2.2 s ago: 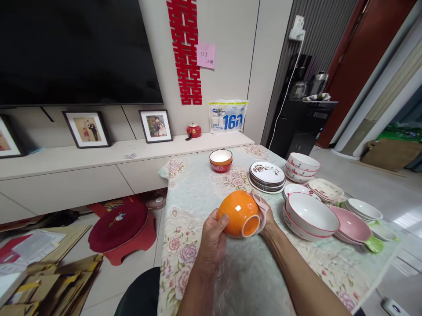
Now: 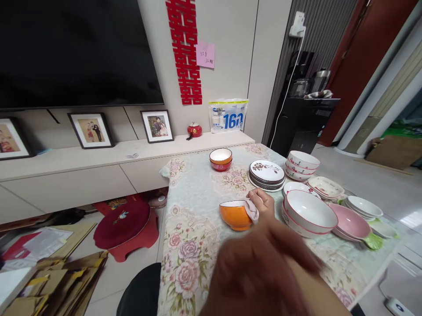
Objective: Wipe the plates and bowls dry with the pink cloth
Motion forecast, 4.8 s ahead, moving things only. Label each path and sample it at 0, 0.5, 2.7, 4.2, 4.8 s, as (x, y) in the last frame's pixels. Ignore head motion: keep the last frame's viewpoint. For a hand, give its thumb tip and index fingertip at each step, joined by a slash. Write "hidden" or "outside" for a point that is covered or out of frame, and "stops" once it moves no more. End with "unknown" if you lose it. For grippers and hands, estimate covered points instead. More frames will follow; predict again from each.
pink cloth: (252, 210) (251, 215) (260, 209) (265, 209) (249, 212)

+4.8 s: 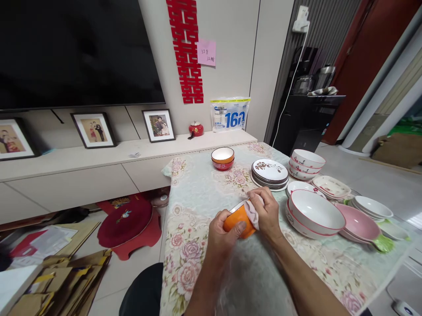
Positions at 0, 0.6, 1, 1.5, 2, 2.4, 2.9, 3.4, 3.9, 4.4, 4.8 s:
orange bowl with white interior: (239, 219) (240, 215) (236, 213) (224, 215) (234, 212) (239, 216) (243, 214) (239, 216) stops
pink cloth: (252, 212) (256, 213) (248, 217) (233, 220) (250, 207) (256, 205) (267, 208) (257, 208) (258, 210) (265, 210) (259, 207)
left hand: (245, 222)/(235, 228) (243, 220)/(235, 226) (243, 220)/(235, 225) (234, 216)/(229, 221) (237, 215)/(232, 221) (239, 219)/(234, 224) (228, 211)/(233, 209) (239, 218)/(230, 224) (241, 221)/(232, 226) (229, 212)/(233, 210) (241, 219)/(232, 225)
right hand: (251, 193)/(249, 196) (253, 190)/(252, 196) (249, 196)/(246, 192) (237, 209)/(228, 200) (249, 195)/(244, 192) (248, 192)/(242, 190) (256, 189)/(254, 197) (251, 192)/(245, 193) (249, 193)/(241, 193) (253, 191)/(248, 196) (250, 193)/(244, 193)

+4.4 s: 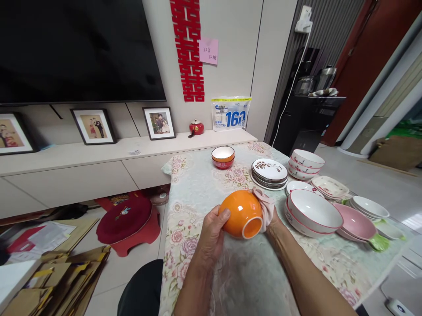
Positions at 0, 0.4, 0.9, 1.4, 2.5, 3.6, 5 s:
orange bowl with white interior: (241, 213) (241, 213) (242, 214) (242, 216) (235, 207) (243, 215) (240, 208)
left hand: (230, 209)/(234, 207) (241, 216)/(233, 222) (242, 218)/(234, 224) (235, 212)/(231, 215) (227, 207)/(226, 207) (233, 211)/(231, 213) (226, 204)/(228, 200)

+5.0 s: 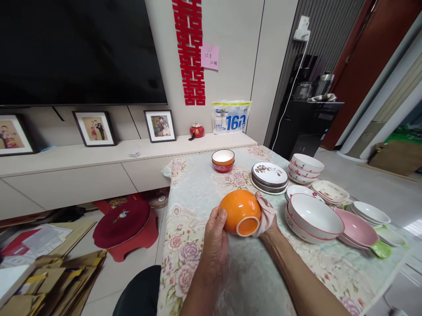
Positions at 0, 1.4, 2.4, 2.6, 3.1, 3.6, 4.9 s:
orange bowl with white interior: (240, 212) (241, 221) (227, 211) (227, 209) (225, 206) (224, 205) (219, 204)
pink cloth: hidden (242, 200) (239, 228) (236, 224) (231, 218) hidden (239, 213)
left hand: (226, 209)/(227, 204) (231, 211)/(232, 199) (223, 207)/(215, 197) (225, 208)/(213, 197) (224, 207)/(212, 195) (219, 205)/(209, 198) (215, 203)/(208, 195)

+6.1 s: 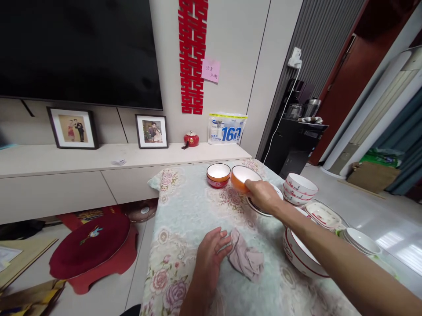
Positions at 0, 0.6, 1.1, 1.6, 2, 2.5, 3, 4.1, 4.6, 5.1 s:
orange bowl with white interior: (245, 179) (270, 171) (267, 173) (263, 175) (269, 176) stops
orange bowl with white interior: (218, 173) (218, 173) (218, 173) (218, 173) (218, 173) (218, 170) (217, 205) (215, 225) (225, 228) (223, 225)
pink cloth: (245, 257) (245, 257) (245, 257) (245, 257) (245, 257) (245, 257) (245, 257) (248, 233) (228, 232) (223, 238)
left hand: (221, 232)/(221, 229) (226, 231)/(224, 231) (226, 231)/(224, 231) (227, 231)/(224, 231) (226, 229)/(225, 231) (227, 231)/(225, 231) (204, 223)/(200, 214) (208, 223)/(198, 213) (230, 233)/(217, 215) (222, 232)/(208, 215)
right hand: (251, 192)/(248, 189) (271, 177)/(269, 176) unknown

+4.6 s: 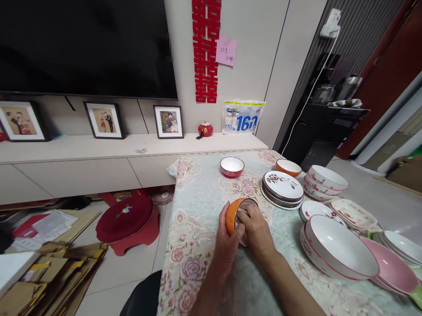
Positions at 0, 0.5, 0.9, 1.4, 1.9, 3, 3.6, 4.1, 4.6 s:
pink cloth: (240, 220) (234, 225) (232, 234) (232, 233) (239, 225) (238, 229) hidden hidden hidden
left hand: (242, 221)/(229, 203) (234, 219)/(221, 202) (226, 215)/(215, 204) (223, 214)/(216, 202) (228, 217)/(217, 204) (227, 215)/(221, 203) (227, 215)/(221, 202) (222, 215)/(224, 203) (221, 214)/(226, 204)
right hand: (240, 220)/(233, 218) (233, 231)/(224, 226) (232, 240)/(223, 234) (235, 247)/(222, 241) (230, 235)/(227, 227) (231, 238)/(229, 236) (232, 237)/(229, 233) (236, 240)/(228, 236) (240, 239)/(228, 236)

